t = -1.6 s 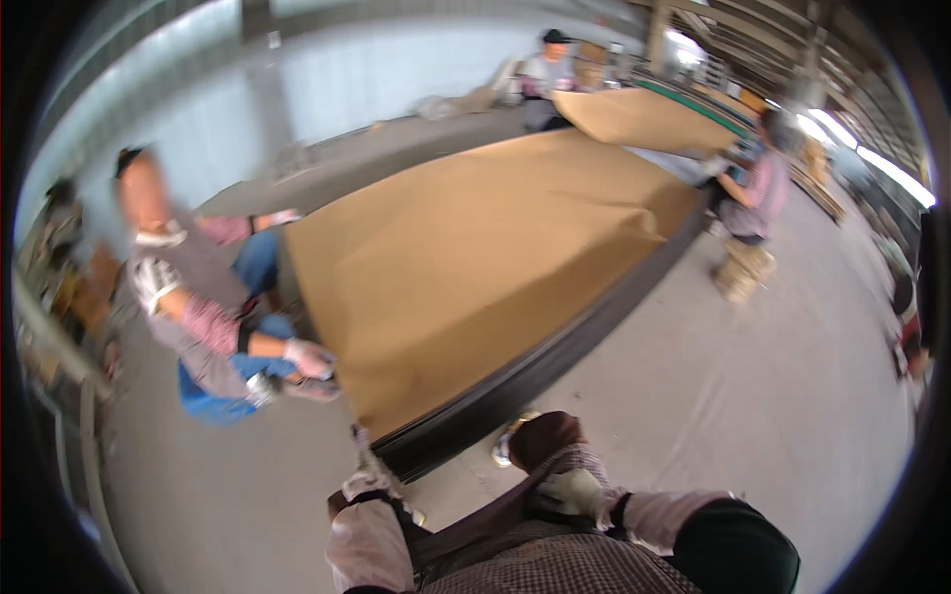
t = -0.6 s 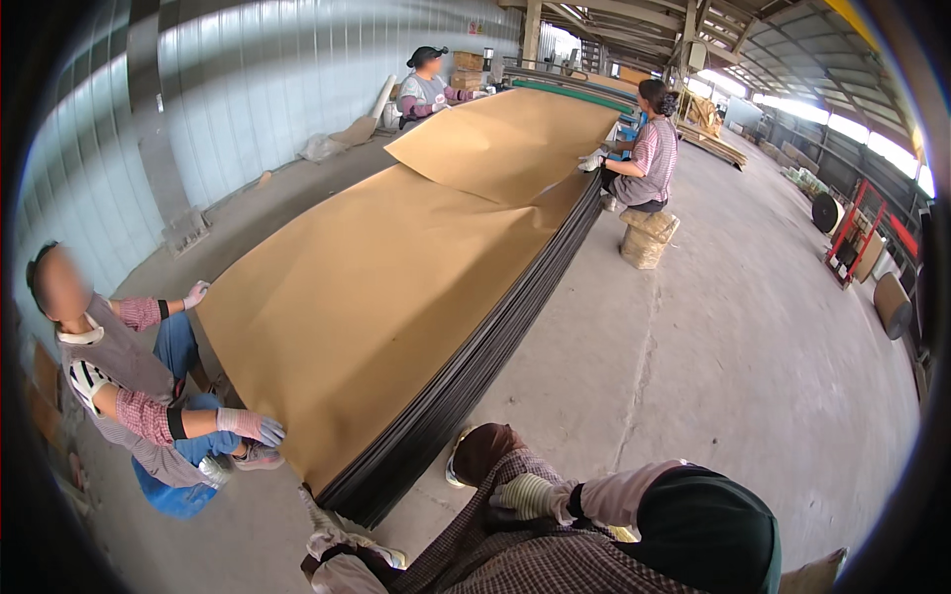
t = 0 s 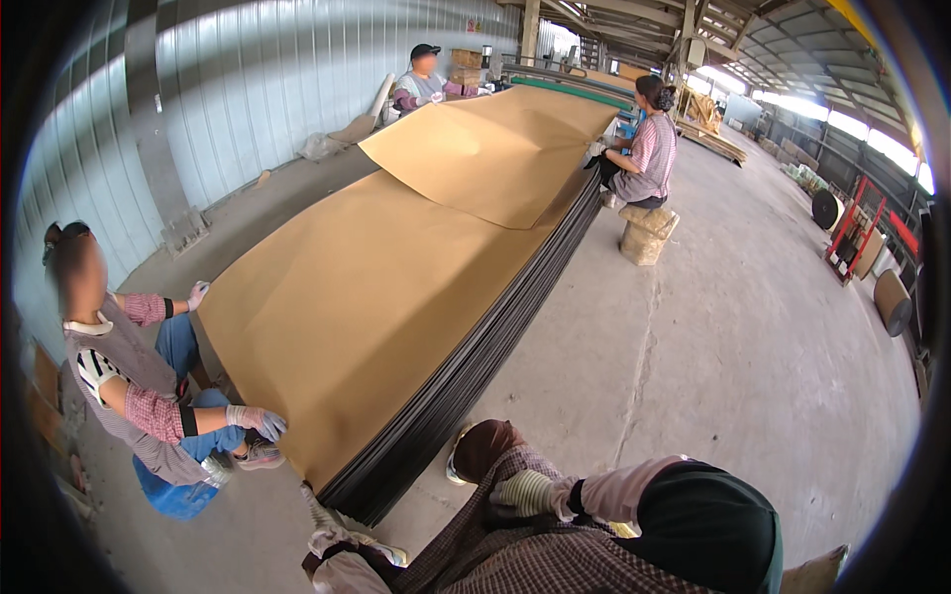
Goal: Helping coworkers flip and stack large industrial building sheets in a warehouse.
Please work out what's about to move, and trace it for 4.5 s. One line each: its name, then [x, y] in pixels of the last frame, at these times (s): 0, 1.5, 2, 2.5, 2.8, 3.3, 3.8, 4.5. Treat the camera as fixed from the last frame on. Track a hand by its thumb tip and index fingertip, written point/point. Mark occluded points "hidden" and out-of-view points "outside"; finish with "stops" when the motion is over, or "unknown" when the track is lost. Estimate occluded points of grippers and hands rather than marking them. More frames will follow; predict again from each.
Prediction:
large tan sheet with gray backing: [490, 153] [490, 153] [326, 319] [339, 317] [349, 314] [350, 311] [347, 305] [356, 301]
left hand: [315, 507]/[318, 511] [298, 473]/[295, 465] [313, 473]/[307, 462] [331, 478]/[322, 467] [331, 481]/[326, 471] [327, 480]/[316, 469] [327, 478]/[308, 473] [335, 481]/[321, 475]

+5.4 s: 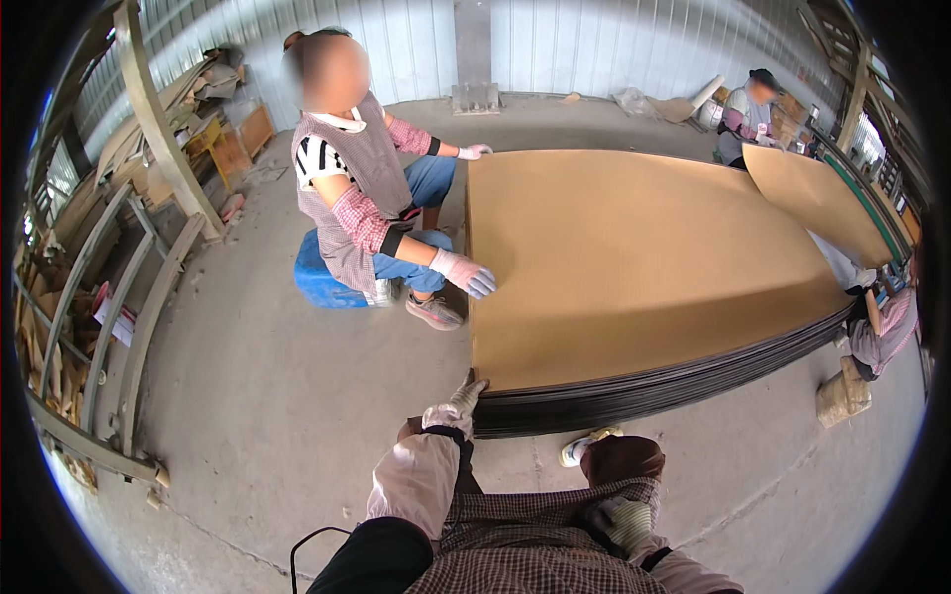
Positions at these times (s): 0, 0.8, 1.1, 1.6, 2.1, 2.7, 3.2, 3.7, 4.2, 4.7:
large tan sheet with gray backing: [817, 200] [817, 200] [817, 200] [817, 200] [817, 200] [817, 200] [817, 200] [817, 200] [817, 200] [764, 287]

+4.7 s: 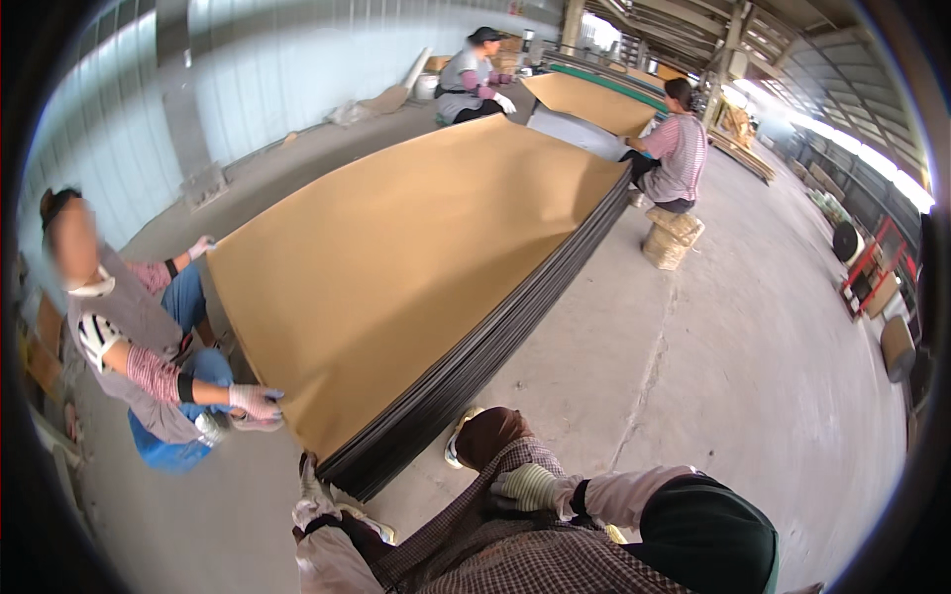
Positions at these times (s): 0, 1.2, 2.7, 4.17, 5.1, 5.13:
large tan sheet with gray backing: [423, 260] [435, 260] [405, 271] stops

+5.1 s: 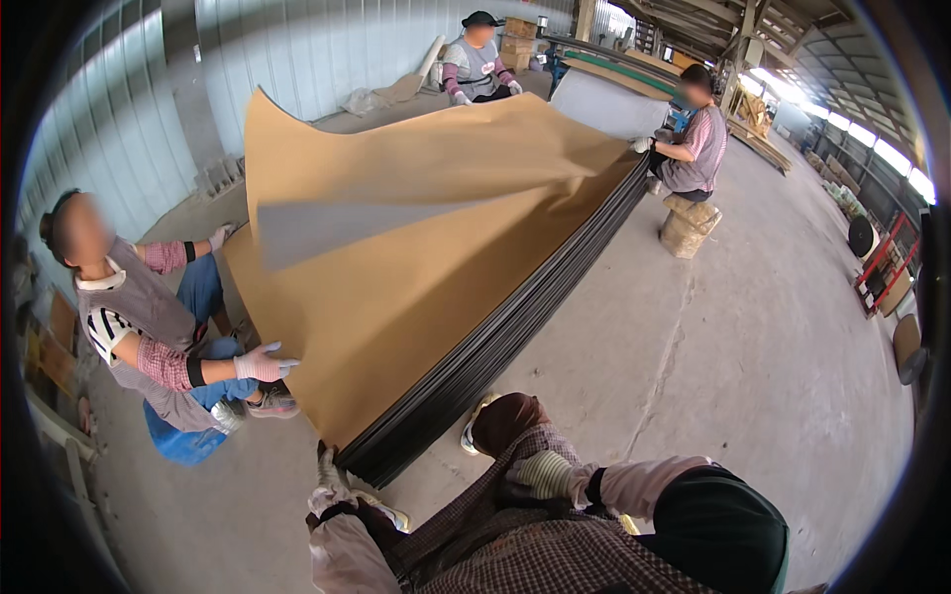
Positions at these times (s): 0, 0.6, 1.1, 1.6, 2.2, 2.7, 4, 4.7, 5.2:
large tan sheet with gray backing: [431, 166] [431, 166] [431, 166] [409, 261] [446, 248] [458, 239] [472, 242] stops
left hand: [331, 447]/[329, 437] [326, 444]/[332, 435] [311, 495]/[319, 498] [335, 444]/[322, 430] [325, 448]/[336, 443] [330, 441]/[343, 434] [316, 447]/[328, 445] [320, 448]/[331, 444] [328, 442]/[333, 437]

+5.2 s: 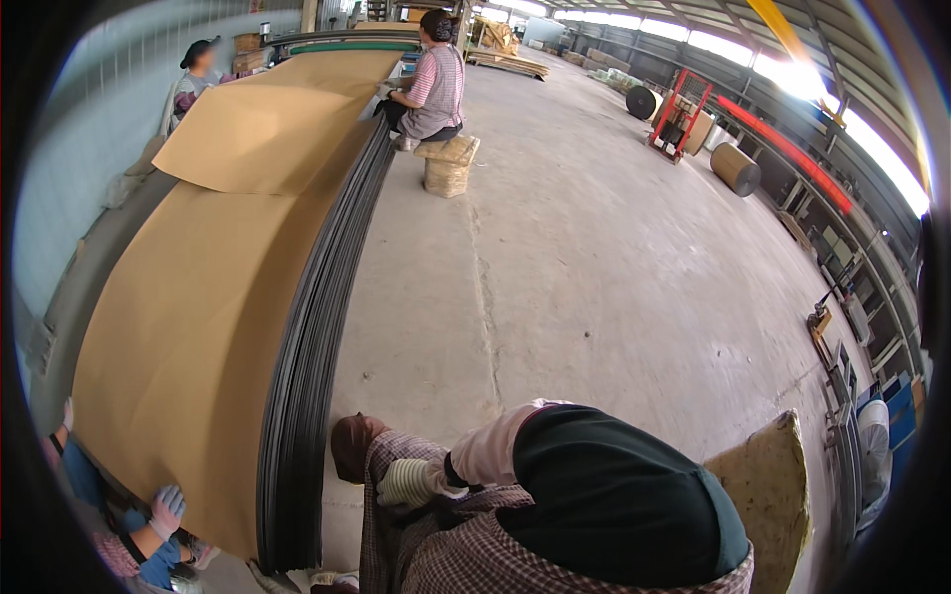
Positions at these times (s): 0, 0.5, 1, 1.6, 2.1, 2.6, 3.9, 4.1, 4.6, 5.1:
large tan sheet with gray backing: [275, 123] [275, 123] [275, 123] [275, 123] [275, 123] [187, 341] [207, 312] stops
left hand: [251, 553]/[253, 545] [237, 552]/[234, 546] [258, 551]/[251, 546] [273, 557]/[254, 556] [235, 537]/[201, 534] [235, 537]/[234, 532] [249, 559]/[251, 555] stops

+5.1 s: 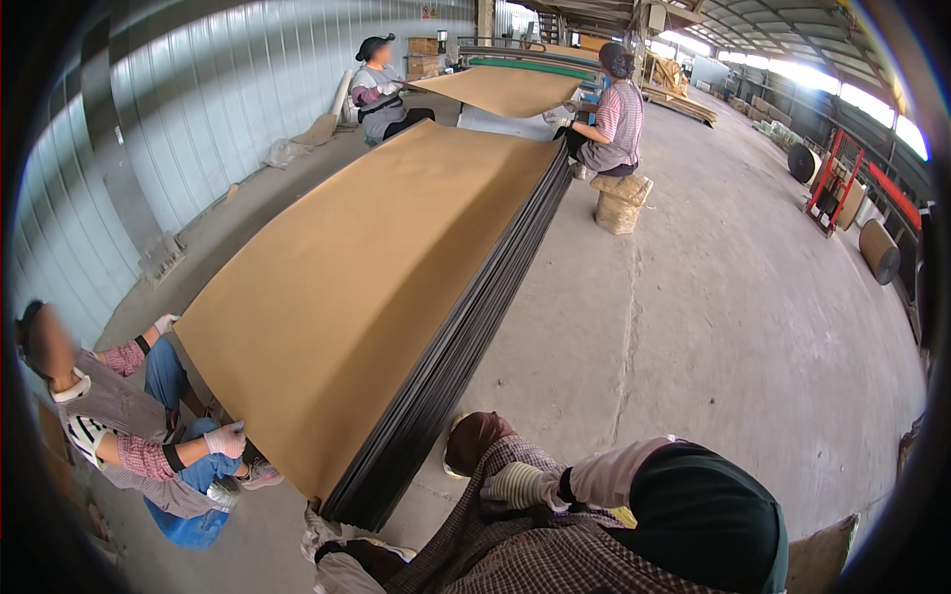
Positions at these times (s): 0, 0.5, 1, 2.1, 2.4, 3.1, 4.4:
large tan sheet with gray backing: [498, 89] [498, 89] [498, 89] [498, 89] [498, 89] [498, 89] [369, 255]
left hand: [311, 501]/[321, 495] [314, 497]/[323, 490] [313, 497]/[321, 489] [311, 498]/[319, 488] [311, 498]/[321, 488] [312, 514]/[313, 510] [442, 350]/[444, 351]

